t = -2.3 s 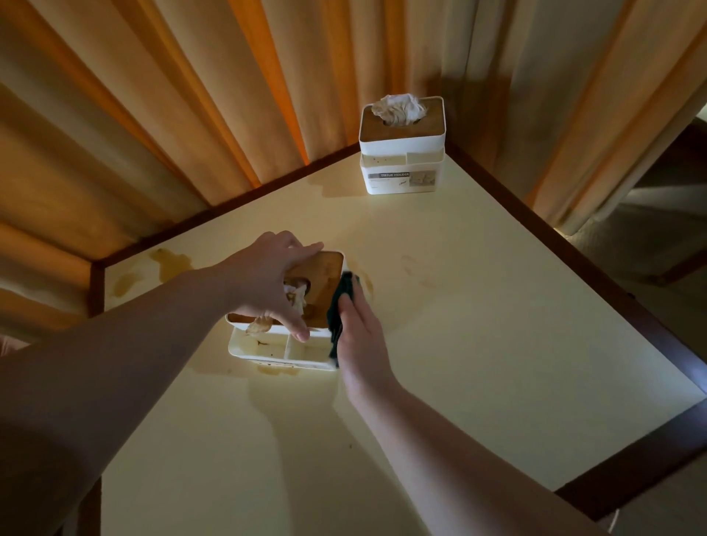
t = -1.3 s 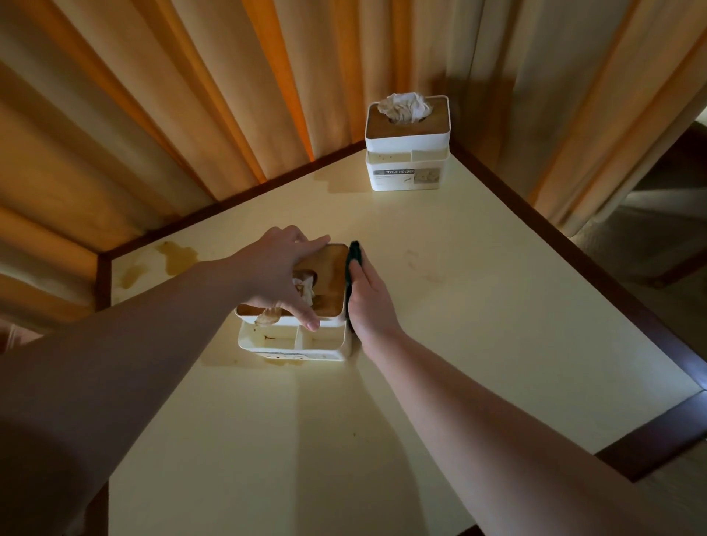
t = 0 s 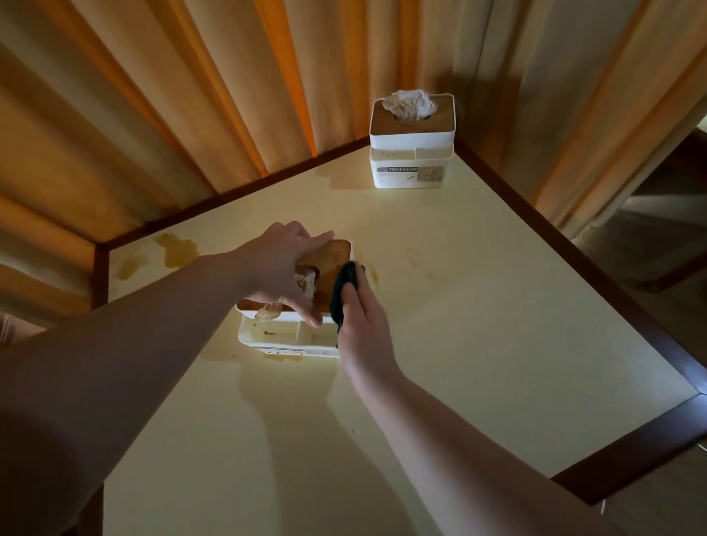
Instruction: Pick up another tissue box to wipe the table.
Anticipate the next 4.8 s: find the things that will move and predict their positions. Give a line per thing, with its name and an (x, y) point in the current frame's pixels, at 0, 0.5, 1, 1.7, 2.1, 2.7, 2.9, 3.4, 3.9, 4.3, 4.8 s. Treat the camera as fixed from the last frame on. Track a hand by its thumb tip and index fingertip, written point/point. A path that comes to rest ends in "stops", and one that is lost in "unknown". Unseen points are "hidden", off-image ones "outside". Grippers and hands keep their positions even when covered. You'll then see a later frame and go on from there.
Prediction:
dark green cloth: (342, 291) (354, 296) (357, 264) (372, 304) (371, 304) (364, 291) (350, 315) (352, 285) (341, 334) (354, 281) (347, 311)
left hand: (323, 325)/(332, 229) (324, 323)/(331, 228) (325, 323)/(331, 229) (349, 284)/(282, 246) (286, 359)/(336, 236) (299, 359)/(323, 236) (300, 363)/(316, 237) (305, 361)/(316, 236) (307, 362)/(313, 235) stops
right hand: (351, 286)/(355, 262) (357, 301)/(358, 276) (356, 254)/(357, 238) (378, 281)/(375, 267) (380, 282)/(377, 267) (364, 277)/(369, 259) (353, 315)/(364, 290) (354, 281)/(366, 261) (347, 335)/(362, 309) (358, 276)/(366, 256) (347, 310)/(361, 285)

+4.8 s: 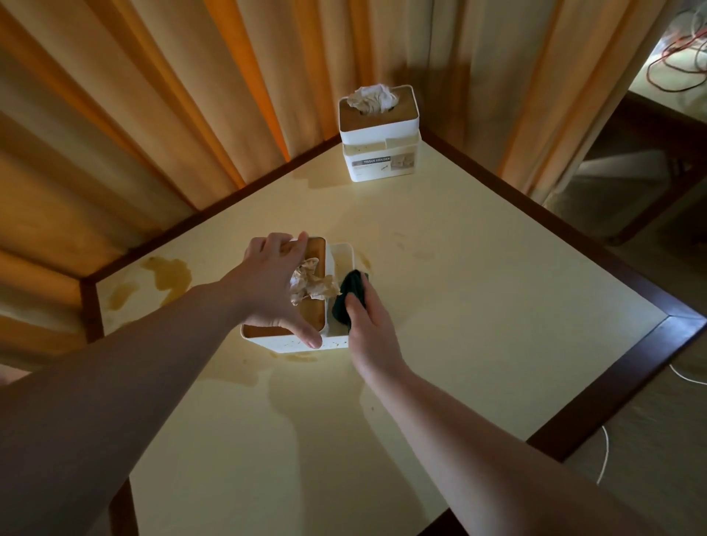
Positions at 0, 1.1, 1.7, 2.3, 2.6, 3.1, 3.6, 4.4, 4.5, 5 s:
dark green cloth: (348, 297) (353, 266) (349, 273) (373, 320) (415, 328) (453, 327) (449, 330) (457, 319) (458, 318) (459, 301)
left hand: (324, 346)/(307, 231) (324, 344)/(306, 229) (323, 344)/(309, 231) (326, 343)/(306, 230) (377, 317)/(337, 218) (433, 306)/(420, 294) (423, 323)/(409, 327) (433, 347)/(439, 340) (437, 338)/(433, 329) (434, 281)/(418, 275)
right hand: (349, 295)/(356, 271) (354, 259)/(355, 244) (352, 269)/(350, 251) (383, 299)/(364, 294) (439, 295)/(418, 295) (484, 294)/(484, 273) (472, 325)/(457, 302) (462, 378)/(464, 349) (467, 373)/(467, 344) (482, 286)/(474, 274)

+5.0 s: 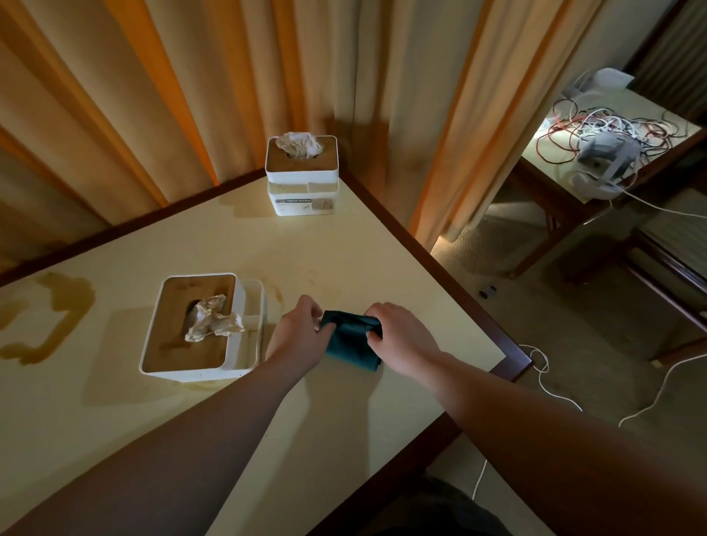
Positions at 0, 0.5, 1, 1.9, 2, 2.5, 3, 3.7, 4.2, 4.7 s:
white tissue box with wooden lid: (202, 328) (202, 328) (202, 328) (202, 328) (202, 328) (202, 328) (211, 331) (217, 337) (232, 329) (234, 324)
dark green cloth: (351, 339) (337, 340) (333, 340) (341, 347) (341, 347) (328, 336) (317, 337) (308, 336) (319, 319) (296, 313)
left hand: (332, 321)/(318, 315) (328, 344)/(321, 330) (328, 348)/(315, 328) (326, 328)/(314, 314) (323, 325)/(309, 309) (217, 299)/(204, 270) (236, 296)/(219, 276) (202, 399)/(220, 279) (243, 380)/(227, 266) (244, 374)/(254, 281)
right hand: (371, 327)/(367, 316) (349, 344)/(341, 315) (341, 346)/(342, 310) (329, 330)/(322, 303) (327, 325)/(319, 298) (320, 311)/(317, 286) (308, 311)/(308, 288) (300, 311)/(298, 289) (317, 295)/(318, 275) (292, 296)/(295, 276)

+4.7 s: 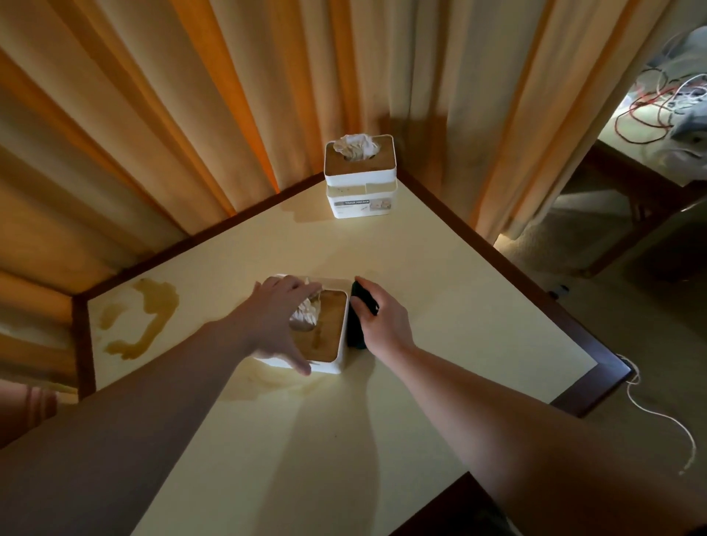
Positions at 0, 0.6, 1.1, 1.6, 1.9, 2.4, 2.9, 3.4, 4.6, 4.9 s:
dark green cloth: (360, 314) (354, 350) (352, 358) (356, 316) (350, 365) (354, 329) (350, 301) (358, 367) (406, 361) (400, 368)
left hand: (315, 373)/(319, 282) (314, 374)/(321, 282) (316, 373)/(321, 282) (317, 373)/(321, 283) (319, 372)/(321, 282) (320, 372)/(320, 284) (319, 372)/(319, 285) (341, 349)/(305, 277) (334, 359)/(296, 273) (332, 361)/(291, 273)
right hand: (356, 297)/(358, 277) (353, 338)/(351, 317) (358, 343)/(351, 325) (363, 301)/(355, 292) (358, 348)/(349, 337) (362, 317)/(356, 318) (356, 291)/(351, 283) (372, 336)/(362, 337) (395, 363)/(381, 345) (378, 378)/(379, 329)

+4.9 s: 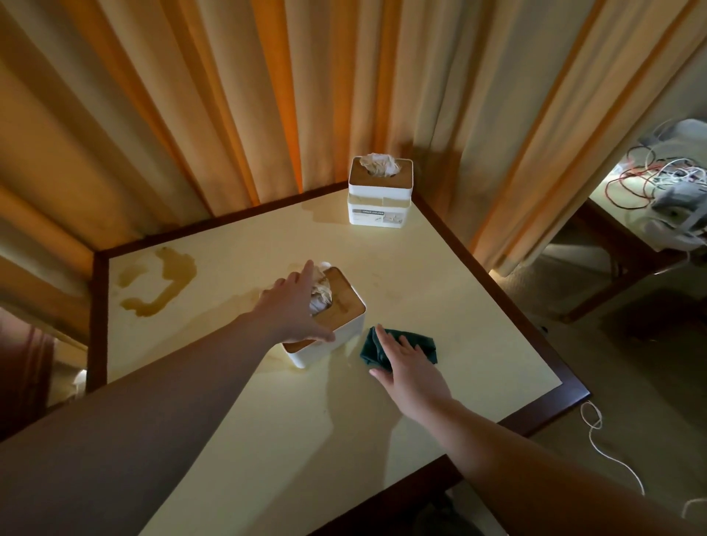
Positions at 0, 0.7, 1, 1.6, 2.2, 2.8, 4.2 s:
white tissue box with wooden lid: (317, 315) (315, 317) (307, 311) (303, 308) (283, 313) (292, 322) (288, 318)
dark green cloth: (398, 349) (388, 361) stops
left hand: (336, 341)/(311, 259) (322, 344)/(263, 287) (285, 324)/(234, 279) (310, 340)/(260, 292) (277, 339)/(229, 298) (280, 324)/(275, 314) (291, 379)/(256, 313)
right hand: (372, 364)/(379, 322) (338, 291)/(334, 277) (340, 317)/(343, 289) (304, 281)/(297, 266) (312, 303)/(300, 281) (293, 306)/(310, 305) (325, 355)/(298, 287)

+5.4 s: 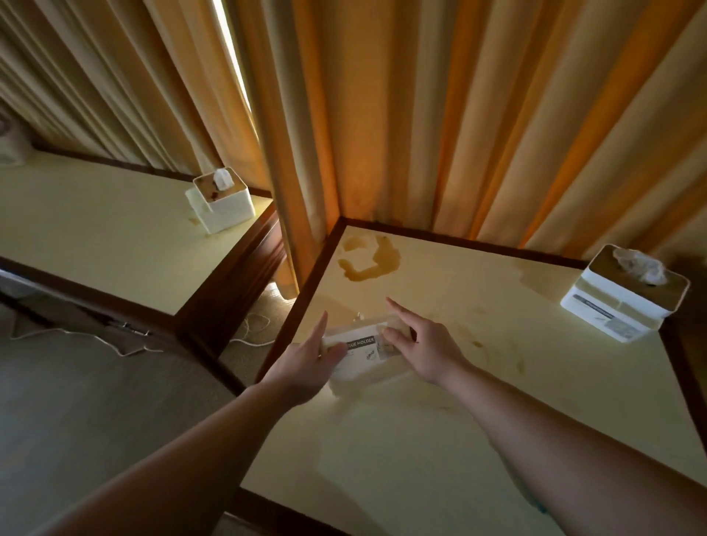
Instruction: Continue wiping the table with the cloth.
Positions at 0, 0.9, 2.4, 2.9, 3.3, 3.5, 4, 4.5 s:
white tissue box with wooden lid: (367, 356) (353, 349) (353, 349) (353, 349) (353, 349) (353, 349) (353, 349) (358, 364)
dark green cloth: (547, 472) (547, 472) (542, 459) (528, 451) (530, 451) (528, 448) (507, 438) (501, 445)
left hand: (345, 342)/(323, 307) (472, 373)/(469, 322) (513, 438)/(509, 433) (509, 438)/(484, 413) (498, 417)/(490, 408) (470, 405)/(467, 398) (460, 363)/(461, 361) (409, 353)/(424, 337)
right hand: (386, 329)/(390, 297) (481, 370)/(484, 346) (546, 462)/(549, 431) (519, 458)/(529, 424) (498, 461)/(508, 422) (502, 460)/(508, 436) (510, 439)/(513, 419) (492, 463)/(501, 433)

